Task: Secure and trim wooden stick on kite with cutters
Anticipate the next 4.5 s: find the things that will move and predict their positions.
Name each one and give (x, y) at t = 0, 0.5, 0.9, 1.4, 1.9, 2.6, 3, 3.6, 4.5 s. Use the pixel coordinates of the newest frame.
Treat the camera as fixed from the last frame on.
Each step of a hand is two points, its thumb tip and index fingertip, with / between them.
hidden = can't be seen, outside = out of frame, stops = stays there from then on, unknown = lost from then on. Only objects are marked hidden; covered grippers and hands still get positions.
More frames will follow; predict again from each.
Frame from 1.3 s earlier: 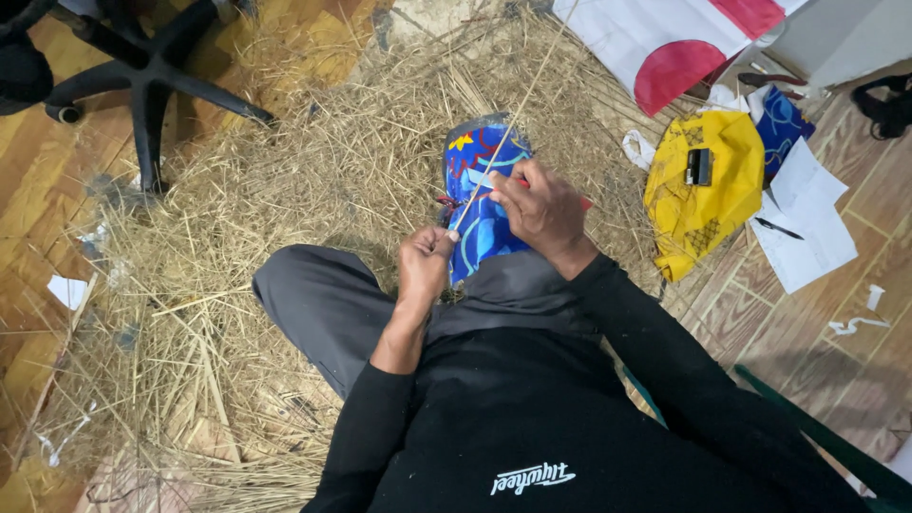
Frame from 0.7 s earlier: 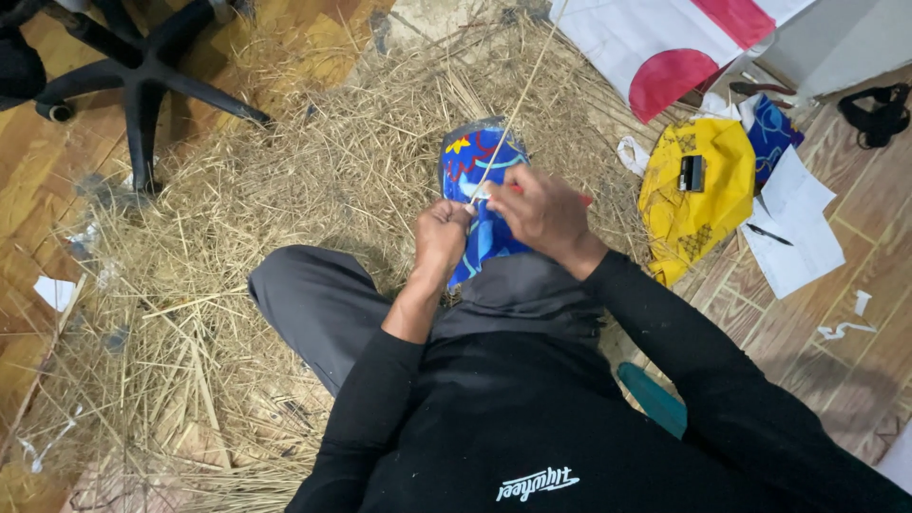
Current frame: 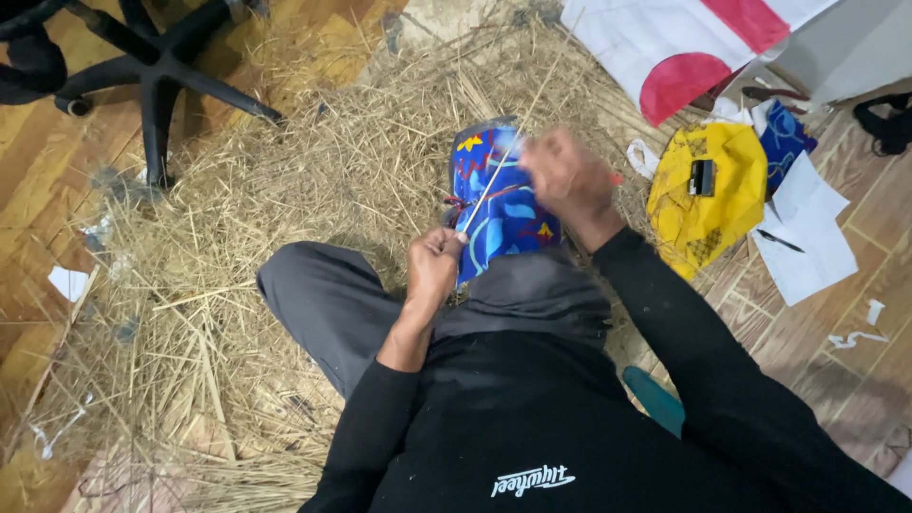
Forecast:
thin bamboo stick: (509, 148) (509, 138) (514, 130) (513, 135) (504, 162) (506, 159) (485, 195) (506, 157) (500, 165)
red utility knife: (561, 161) (521, 203) (533, 199) (534, 193) (534, 193) (538, 193) (540, 191) (544, 184) (536, 189)
left hand: (461, 236)/(465, 240) (476, 216)/(481, 227) (465, 229)/(470, 237) (479, 197)/(481, 205) (470, 228)/(473, 236) (463, 232)/(468, 240) (427, 291)/(429, 302) (472, 213)/(476, 220) (482, 193)/(482, 208)
right hand: (525, 159)/(531, 146) (502, 204)/(499, 190) (503, 203)/(500, 189) (503, 196)/(500, 187) (505, 198)/(503, 188) (506, 194)/(501, 180) (508, 189)/(505, 178) (510, 181)/(510, 168) (506, 190)/(503, 178)

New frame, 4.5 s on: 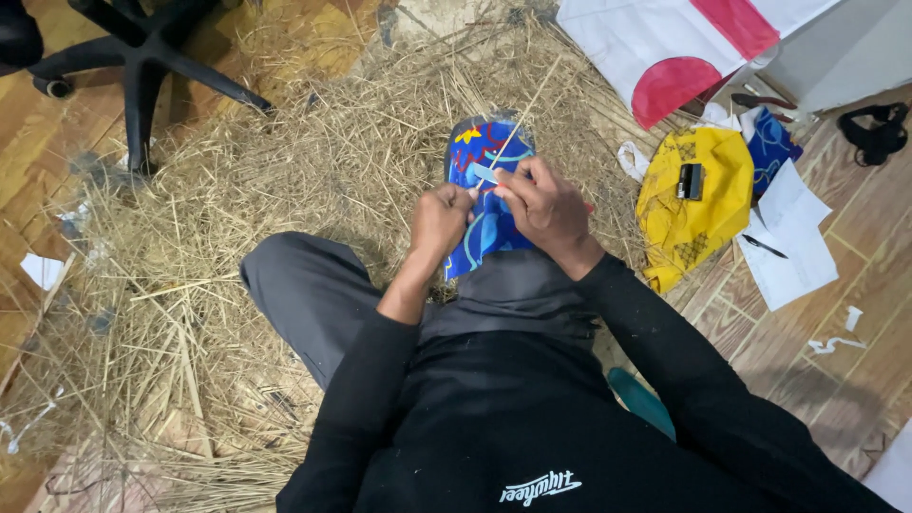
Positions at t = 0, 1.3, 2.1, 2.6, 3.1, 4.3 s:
thin bamboo stick: (493, 165) (439, 231) (430, 236) (470, 214) (478, 191) (479, 167)
red utility knife: (529, 190) (532, 187) (505, 197) (528, 177) (524, 193) (525, 182)
left hand: (474, 193)/(474, 208) (448, 227)/(450, 233) (452, 218)/(455, 223) (450, 240)/(450, 239) (463, 215)/(467, 220) (470, 178)/(473, 189)
right hand: (498, 190)/(496, 178) (499, 186)/(499, 170) (475, 195)/(481, 194) (501, 167)/(497, 164) (500, 189)/(500, 166) (498, 185)/(485, 165)

